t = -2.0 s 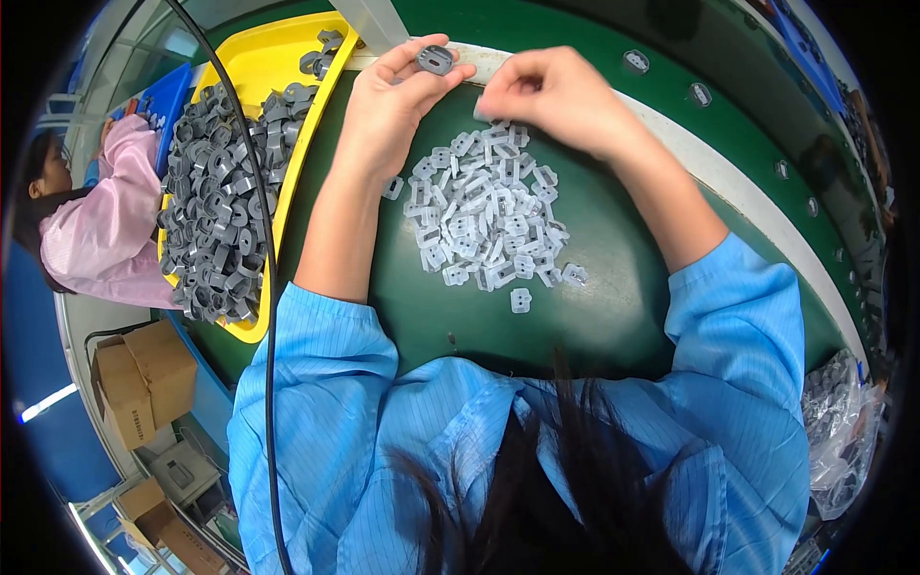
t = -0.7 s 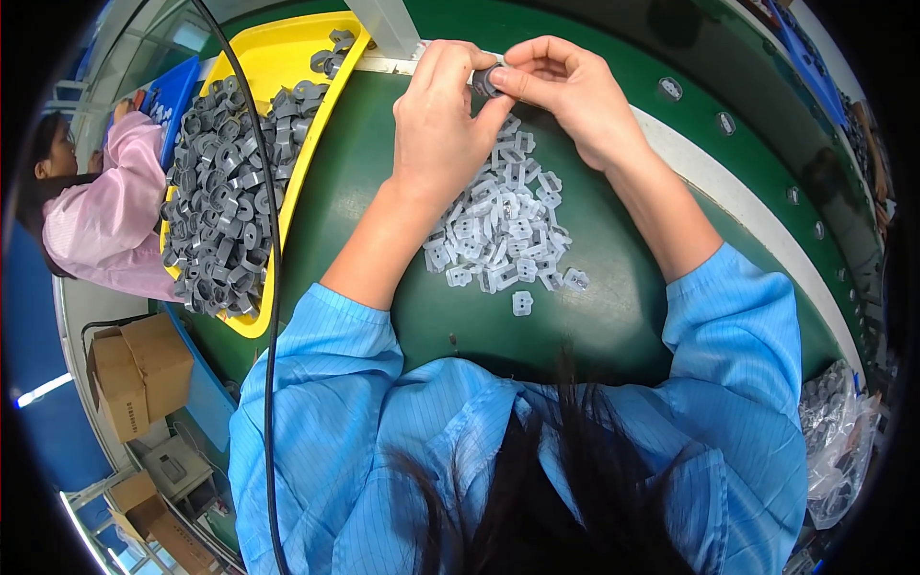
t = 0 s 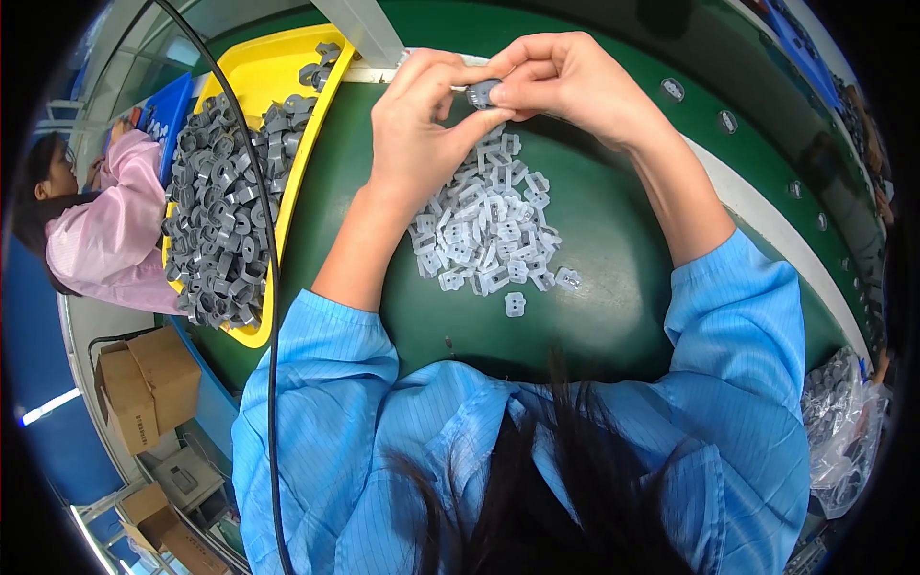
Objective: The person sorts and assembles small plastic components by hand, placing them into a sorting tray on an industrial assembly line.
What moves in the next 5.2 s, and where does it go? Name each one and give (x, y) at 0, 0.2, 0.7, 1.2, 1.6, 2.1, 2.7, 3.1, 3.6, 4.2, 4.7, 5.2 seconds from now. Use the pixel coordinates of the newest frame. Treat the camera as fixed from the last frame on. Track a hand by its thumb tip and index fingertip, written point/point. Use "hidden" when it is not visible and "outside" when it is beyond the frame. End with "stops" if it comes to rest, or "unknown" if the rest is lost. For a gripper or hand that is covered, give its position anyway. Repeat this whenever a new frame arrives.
dark gray plastic housing: (484, 93) (474, 80) (494, 88) (606, 80) (699, 89) stops
dark gray plastic housing: hidden (424, 103) (438, 108) (449, 85) (451, 77) (464, 77) (482, 92) (491, 108) (472, 88) (558, 54) (617, 33) (629, 43)
translucent plastic insert: hidden hidden hidden (493, 127) (501, 109) (477, 73) (492, 91) (498, 107) (483, 88) (563, 57) hidden hidden
left hand: (503, 112)/(490, 74) (500, 97)/(475, 63) (468, 107)/(463, 60) (456, 89)/(460, 73) (435, 62)/(461, 69) (450, 60)/(481, 64) (474, 70)/(490, 68) (492, 84)/(496, 93) (461, 67)/(474, 70) (359, 45)/(349, 33) (348, 41)/(319, 52) (348, 42)/(325, 40)
right hand: (501, 91)/(493, 82) (523, 52)/(505, 49) (507, 82)/(500, 55) (521, 71)/(541, 67) (502, 99)/(513, 100) (487, 72)/(497, 64) (493, 83)/(491, 79) (506, 107)/(511, 103) (513, 54)/(496, 52) (562, 55)/(562, 42) (605, 32)/(611, 12) (534, 134)/(521, 114)

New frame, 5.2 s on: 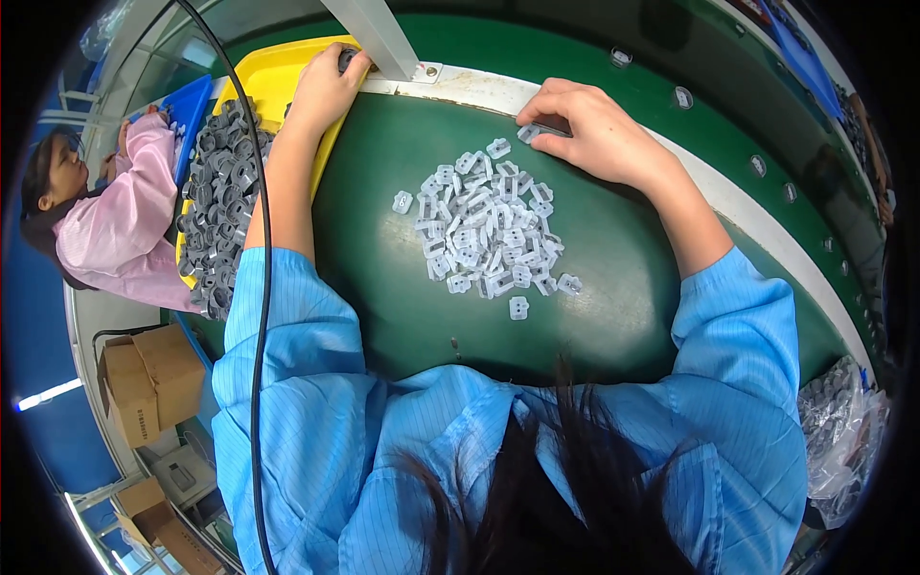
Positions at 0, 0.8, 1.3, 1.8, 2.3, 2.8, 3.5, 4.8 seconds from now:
dark gray plastic housing: (346, 59) (483, 73) (495, 81) (499, 86) (516, 104) (506, 95) hidden (675, 126)
dark gray plastic housing: hidden (465, 93) (475, 103) (482, 108) (476, 112) (473, 101) (429, 86) (486, 102)
dark gray plastic housing: hidden hidden hidden hidden hidden (473, 137) (428, 122) (480, 141)
dark gray plastic housing: hidden hidden hidden hidden hidden (460, 149) (412, 132) (465, 152)
translucent plastic insert: (529, 134) (540, 92) (501, 86) (504, 88) (522, 105) (529, 95) hidden hidden
translucent plastic insert: hidden hidden hidden hidden hidden hidden (500, 146) (501, 99)
left hand: (367, 51)/(345, 48) (496, 100)/(486, 75) (511, 105)/(503, 86) (515, 109)/(511, 93) (513, 120)/(507, 102) (481, 76)/(500, 88) (421, 69)/(451, 69) (487, 79)/(502, 95)
right hand: (541, 145)/(529, 126) (543, 95)/(549, 92) (508, 84)/(516, 83) (514, 91)/(517, 80) (522, 102)/(521, 97) (524, 103)/(527, 88) (558, 92)/(547, 73) (505, 92)/(515, 89)

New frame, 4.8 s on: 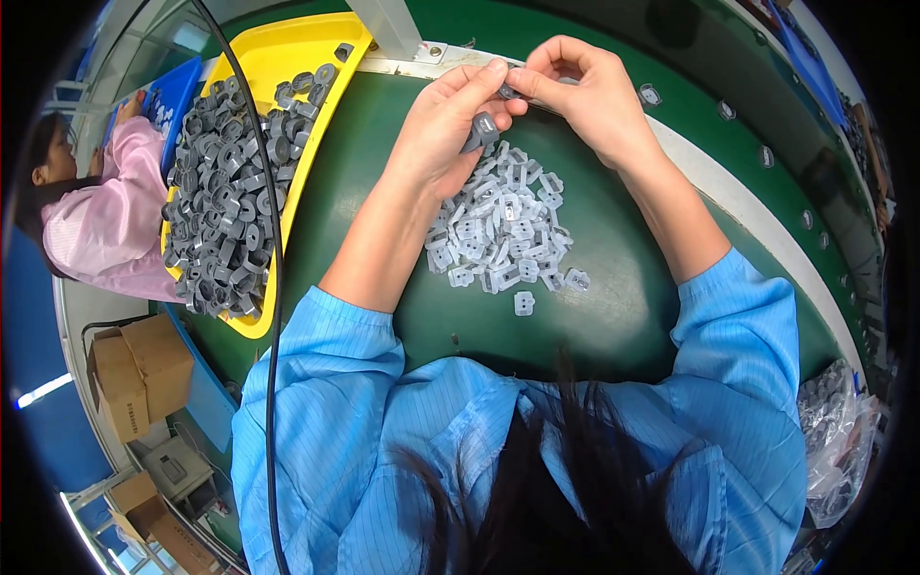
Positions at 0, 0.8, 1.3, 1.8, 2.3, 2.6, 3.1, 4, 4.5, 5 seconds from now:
dark gray plastic housing: (507, 86) (556, 60) (643, 68) stops
dark gray plastic housing: (486, 128) (470, 120) (455, 93) (481, 77) (472, 69) (511, 79) (517, 90) (534, 94) (616, 55) (629, 55)
dark gray plastic housing: (470, 139) (452, 127) (445, 100) (461, 76) (452, 81) (487, 87) (491, 95) (501, 100) (464, 84) (495, 66)
translucent plastic insert: (509, 85) (553, 58) hidden hidden hidden hidden hidden hidden hidden hidden
translucent plastic insert: hidden hidden hidden (542, 130) (540, 134) (511, 76) (516, 89) (530, 93) hidden hidden
left hand: (497, 63)/(511, 81) (480, 73)/(490, 56) (469, 97)/(469, 70) (472, 97)/(479, 59) (492, 85)/(470, 58) (518, 93)/(496, 63) (525, 101)/(515, 71) (539, 110)/(533, 72) (495, 85)/(475, 64) (512, 85)/(502, 53)
right hand: (515, 78)/(524, 74) (559, 60)/(554, 46) (576, 141)/(566, 111) (545, 123)/(541, 111) (548, 130)/(560, 122) (518, 80)/(526, 78) (525, 92)/(532, 93) (536, 93)/(534, 77) (605, 52)/(614, 36) (534, 141)/(547, 126)

